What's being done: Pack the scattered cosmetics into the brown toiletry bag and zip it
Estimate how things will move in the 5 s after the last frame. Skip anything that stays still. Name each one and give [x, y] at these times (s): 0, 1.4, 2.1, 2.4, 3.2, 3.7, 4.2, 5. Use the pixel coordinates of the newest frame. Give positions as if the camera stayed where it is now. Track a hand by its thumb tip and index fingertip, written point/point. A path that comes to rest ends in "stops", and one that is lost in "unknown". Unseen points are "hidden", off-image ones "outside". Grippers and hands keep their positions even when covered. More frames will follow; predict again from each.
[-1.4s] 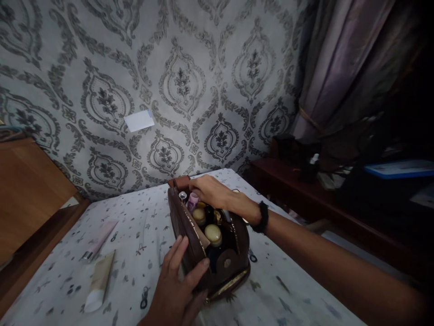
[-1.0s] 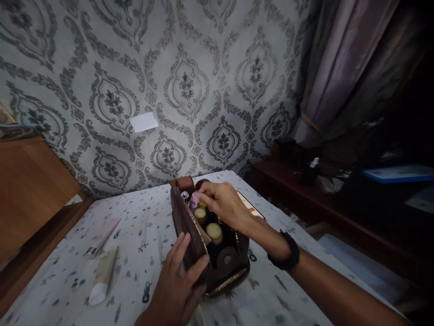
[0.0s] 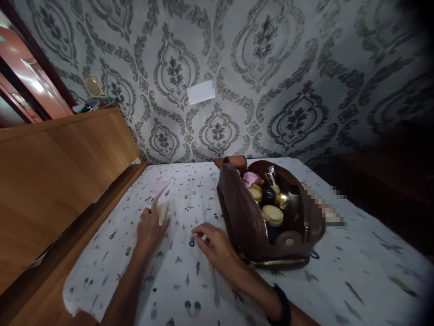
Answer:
cream tube with white cap: [162, 213] [189, 222] [186, 219] [183, 227] [186, 228] [187, 226] [189, 238] [272, 200]
left hand: [166, 217]/[158, 206] [175, 214]/[179, 209] [172, 211]/[175, 205] [172, 213]/[172, 205] [186, 226]/[187, 215] [187, 229]/[191, 218] [186, 228]/[194, 225] [208, 202]/[212, 207]
right hand: [196, 237]/[191, 237] [202, 224]/[202, 231] [203, 226]/[199, 222] [200, 229]/[197, 229] [193, 239]/[199, 221] [195, 234]/[197, 223] [198, 230]/[196, 221] [277, 203]/[273, 191]

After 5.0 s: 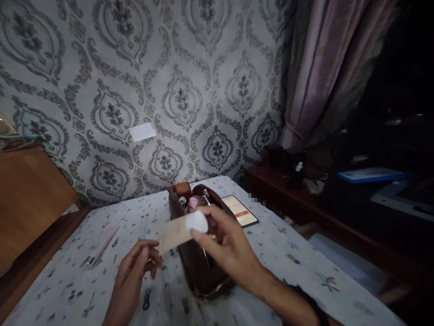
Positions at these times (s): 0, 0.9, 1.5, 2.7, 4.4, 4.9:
cream tube with white cap: [182, 230] [196, 184] [193, 189] [195, 181] [195, 194] [195, 194]
left hand: [148, 244]/[156, 245] [198, 209]/[202, 206] [197, 208]/[206, 203] [199, 207]/[205, 205] [186, 199]/[184, 202] [184, 197]/[184, 201]
right hand: [191, 229]/[191, 218] [198, 180]/[197, 177] [195, 186]/[193, 183] [195, 180]/[194, 178] [198, 195]/[196, 193] [197, 194]/[195, 191]

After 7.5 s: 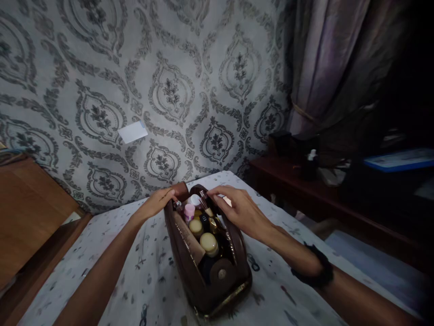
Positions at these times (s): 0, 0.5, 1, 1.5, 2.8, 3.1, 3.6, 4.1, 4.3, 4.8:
pink tube with silver cap: [102, 250] [102, 250] [102, 250] [98, 253] [133, 292] [130, 301] [129, 304] [127, 300] [122, 298] [138, 247]
left hand: [175, 190]/[177, 201] [168, 192]/[174, 193] [125, 250]/[131, 243] [85, 269]/[84, 260] [97, 297]/[111, 274] [123, 313]/[138, 288] [120, 295]/[137, 287] [123, 303]/[134, 282] [116, 300]/[135, 273] [136, 258]/[147, 228]
right hand: [214, 195]/[206, 196] [225, 209]/[214, 206] [223, 233]/[216, 224] [199, 254]/[190, 239] [129, 322]/[140, 303] [124, 325]/[134, 322] outside [129, 319]/outside [131, 318]/outside [168, 302]/[155, 316]

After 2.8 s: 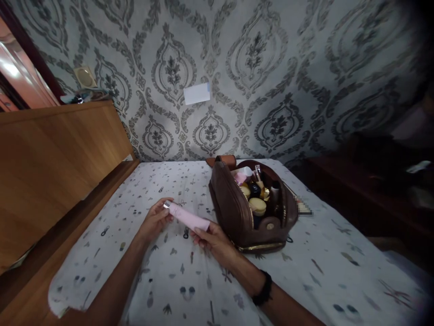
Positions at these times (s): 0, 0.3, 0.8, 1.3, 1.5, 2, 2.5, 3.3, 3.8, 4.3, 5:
pink tube with silver cap: [187, 216] [186, 221] [184, 222] [189, 217] [193, 213] [222, 183] [279, 187] [258, 185] [250, 190] stops
left hand: [170, 208]/[173, 200] [187, 223]/[191, 216] [183, 213]/[187, 216] [192, 216]/[192, 210] [194, 211]/[199, 203] [242, 183]/[231, 172] [270, 184]/[276, 179] [234, 173]/[229, 165] [233, 178]/[229, 169] stops
right hand: [194, 228]/[193, 224] [193, 228]/[190, 232] [189, 238]/[190, 245] [200, 226]/[201, 243] [213, 221]/[205, 241] [260, 217]/[228, 228] [357, 176]/[304, 173] [273, 194]/[264, 185] [268, 204]/[263, 199] [269, 200]/[265, 203] [266, 203]/[263, 197]

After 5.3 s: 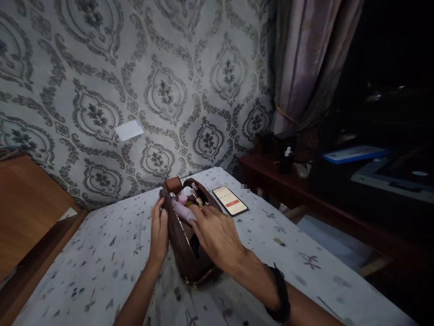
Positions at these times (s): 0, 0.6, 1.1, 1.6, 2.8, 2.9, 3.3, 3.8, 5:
pink tube with silver cap: [184, 212] [183, 212] [182, 210] [186, 215] [184, 209] [185, 209] [186, 214] [185, 214] [191, 221]
left hand: [163, 209]/[164, 199] [162, 210]/[164, 199] [162, 210]/[163, 199] [166, 209]/[172, 198] [160, 211]/[166, 203] [162, 211]/[167, 203] [166, 209]/[173, 201] [165, 209]/[172, 200] [166, 207]/[162, 195]

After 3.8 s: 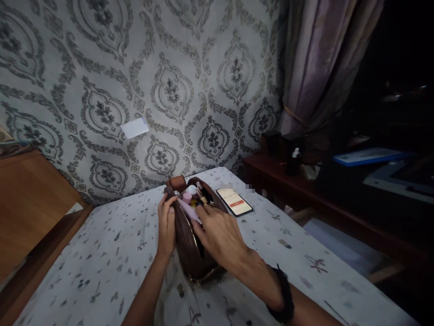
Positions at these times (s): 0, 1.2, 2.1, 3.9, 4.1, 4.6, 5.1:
pink tube with silver cap: [190, 212] [196, 219] [196, 219] [196, 219] [196, 219] [196, 219] hidden
left hand: [171, 206]/[177, 198] [171, 205]/[167, 193] [173, 198]/[171, 189] unknown

